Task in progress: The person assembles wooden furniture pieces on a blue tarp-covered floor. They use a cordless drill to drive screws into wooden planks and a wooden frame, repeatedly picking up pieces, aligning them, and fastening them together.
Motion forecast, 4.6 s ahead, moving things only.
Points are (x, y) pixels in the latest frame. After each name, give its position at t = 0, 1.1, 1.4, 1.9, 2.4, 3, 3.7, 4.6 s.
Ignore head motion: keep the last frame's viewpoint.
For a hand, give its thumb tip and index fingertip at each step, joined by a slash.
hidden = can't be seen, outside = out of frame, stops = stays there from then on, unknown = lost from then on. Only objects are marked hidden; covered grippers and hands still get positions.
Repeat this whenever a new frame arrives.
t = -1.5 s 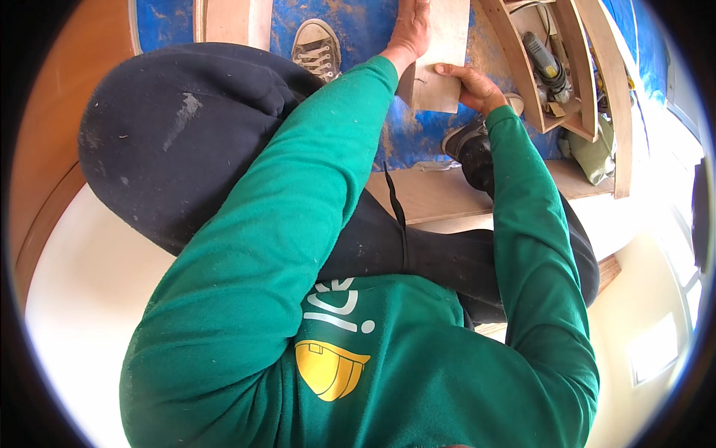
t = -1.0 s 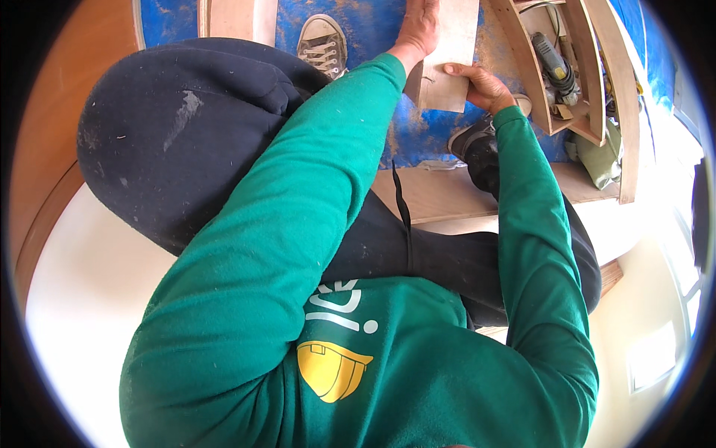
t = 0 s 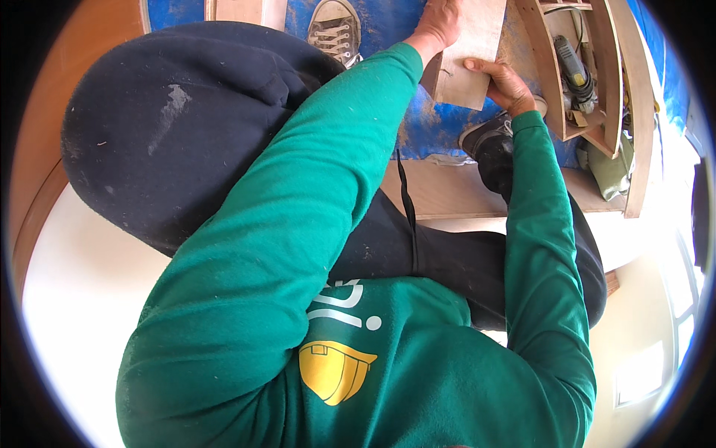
curved plywood plank assembly: (470, 39) (470, 37) (463, 37) outside outside (462, 33) (482, 57) hidden
orange cordless drill: hidden hidden hidden hidden (431, 289) (478, 328) (587, 192) (533, 137)
right hand: (467, 62)/(458, 54) (464, 63)/(453, 53) (548, 90)/(553, 70) (598, 344)/(607, 325) (458, 303)/(464, 302) (467, 319)/(479, 314) (554, 216)/(558, 191) (507, 159)/(507, 142)

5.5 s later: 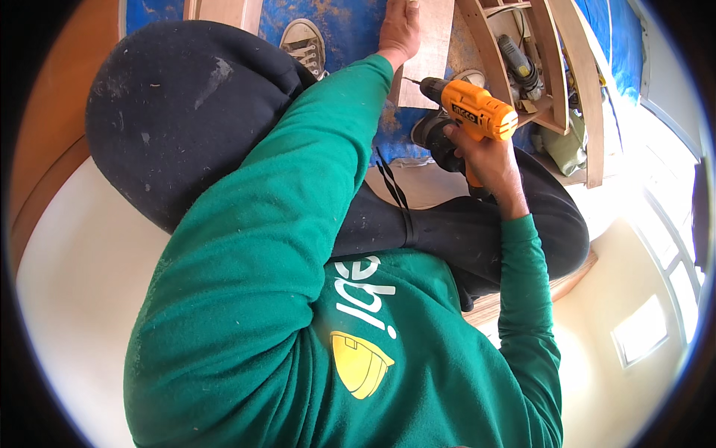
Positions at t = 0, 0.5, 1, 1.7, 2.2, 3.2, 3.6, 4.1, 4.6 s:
curved plywood plank assembly: (432, 31) (433, 27) (434, 30) (434, 40) (435, 44) (434, 41) (435, 38) (422, 1) (428, 10)
orange cordless drill: (472, 112) (472, 114) (474, 116) (466, 120) (461, 120) (448, 114) (450, 111) (426, 114) (598, 130)
right hand: (450, 131)/(456, 116) (453, 135)/(454, 118) (452, 134)/(455, 119) (451, 133)/(451, 119) (453, 137)/(452, 118) (450, 131)/(453, 112) (445, 123)/(453, 110) (431, 127)/(444, 113) (570, 121)/(567, 114)

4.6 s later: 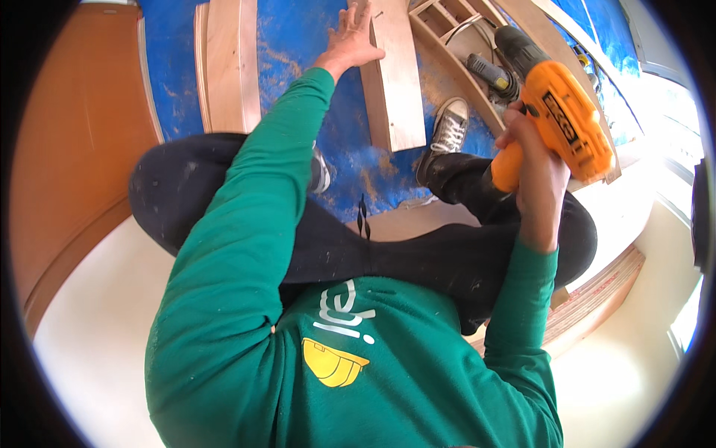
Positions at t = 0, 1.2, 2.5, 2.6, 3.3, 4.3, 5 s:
curved plywood plank assembly: (394, 54) (342, 47) (327, 54) (327, 57) (331, 62) (330, 69) (328, 69)
orange cordless drill: (550, 112) (629, 146) (603, 174) (605, 181) (559, 145) (552, 146) (545, 154)
left hand: (379, 54)/(367, 5) (291, 15)/(342, 0) (358, 87)/(299, 91) (355, 87)/(293, 85) (354, 67)/(287, 51) (330, 69)/(334, 67) (327, 64)/(329, 62)
right hand: (513, 117)/(512, 111) (614, 145)/(594, 134) (589, 172)/(580, 152) (589, 179)/(582, 161) (534, 149)/(530, 133) (530, 144)/(520, 129) (546, 140)/(530, 131)

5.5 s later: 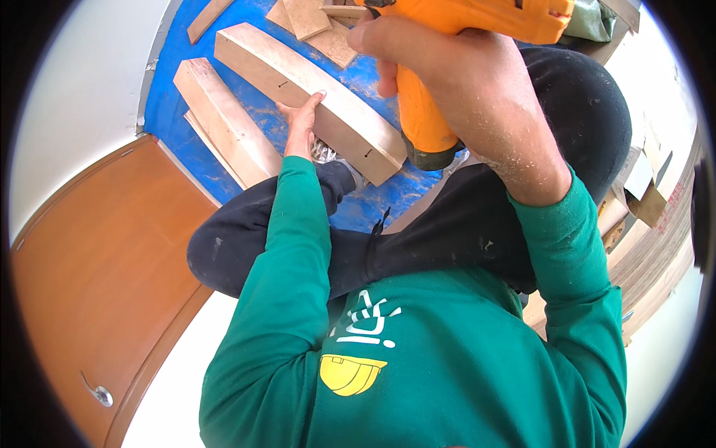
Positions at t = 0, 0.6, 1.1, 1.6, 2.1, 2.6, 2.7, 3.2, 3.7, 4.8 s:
curved plywood plank assembly: (308, 94) (315, 77) (329, 76) (291, 98) (291, 101) (295, 107) (295, 107) (297, 106) (303, 100) (291, 82)
orange cordless drill: (447, 28) (437, 52) (425, 75) (413, 46) (419, 12) (386, 92) (404, 93) stops
left hand: (323, 95)/(276, 105) (368, 129)/(364, 126) (395, 138)/(394, 138) (330, 151)/(340, 145) (291, 99)/(279, 101) (300, 103)/(262, 112) (304, 102)/(264, 110) (305, 93)/(259, 108) (315, 86)/(267, 103) (317, 77)/(271, 89)
right hand: (370, 30)/(374, 32) (378, 19)/(380, 17) (360, 27)/(368, 23) (334, 39)/(345, 33) (340, 54)/(352, 41) (407, 85)/(397, 69) (421, 84)/(411, 71) (370, 148)/(384, 161) (378, 144)/(384, 154) (416, 90)/(398, 61)

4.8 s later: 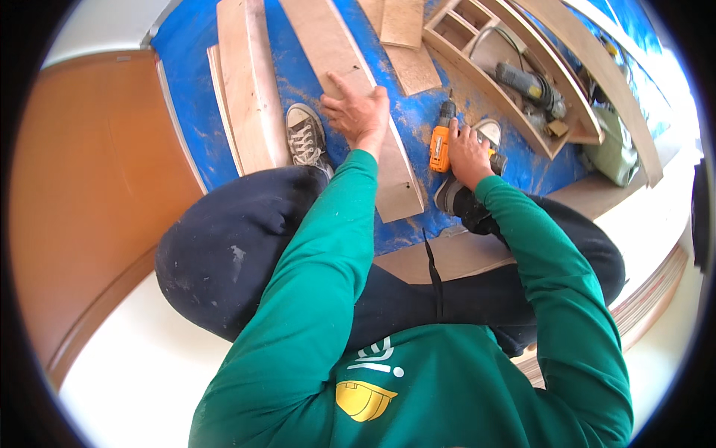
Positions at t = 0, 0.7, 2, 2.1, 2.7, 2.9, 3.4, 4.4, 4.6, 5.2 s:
orange cordless drill: (447, 146) (401, 29) (389, 38) (386, 40) (388, 33) (385, 33) (394, 36) (392, 45) (486, 94) (492, 186)
left hand: (377, 90)/(325, 75) (387, 89)/(337, 73) (389, 90)/(340, 73) (389, 90)/(340, 73) (388, 88)/(339, 70) (390, 89)/(340, 71) (391, 85)/(340, 69) (388, 87)/(337, 73) (389, 88)/(326, 84) (368, 103)/(352, 102)
right hand: (457, 151)/(456, 118) (407, 64)/(404, 49) (402, 66)/(394, 49) (401, 64)/(391, 47) (401, 49)/(385, 35) (402, 50)/(387, 37) (411, 55)/(396, 41) (414, 51)/(390, 26) (464, 126)/(465, 104) (471, 206)/(470, 190)

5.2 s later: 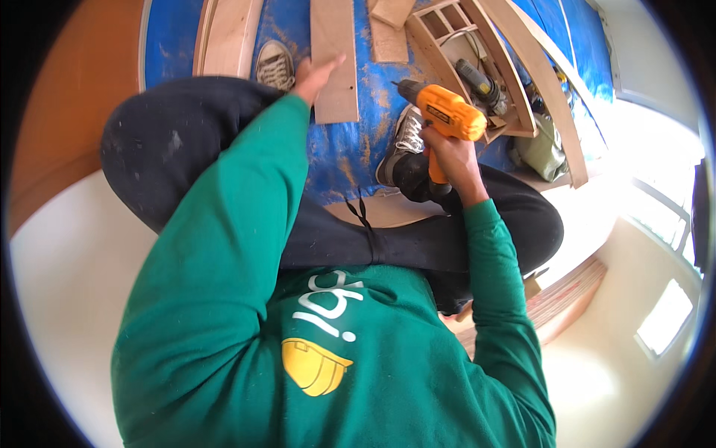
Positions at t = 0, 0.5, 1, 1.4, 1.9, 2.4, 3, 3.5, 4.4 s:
curved plywood plank assembly: (333, 39) (334, 33) (336, 32) (336, 34) (338, 38) (339, 47) (342, 53) (348, 61) (354, 69)
orange cordless drill: (444, 114) (426, 94) (423, 87) (407, 99) (387, 103) (418, 89) (412, 86) (404, 80) (404, 98)
left hand: (343, 55)/(325, 57) (340, 80)/(332, 80) (346, 79)/(324, 84) (347, 81)/(326, 85) (351, 80)/(326, 81) (352, 82)/(326, 89) (359, 84)/(322, 89) (358, 84)/(327, 93) (364, 93)/(338, 102)
right hand: (424, 131)/(423, 121) (413, 113)/(417, 108) (404, 107)/(407, 100) (397, 120)/(400, 115) (382, 127)/(387, 131) (403, 113)/(402, 104) (400, 111)/(400, 101) (403, 99)/(403, 89) (403, 109)/(408, 99)

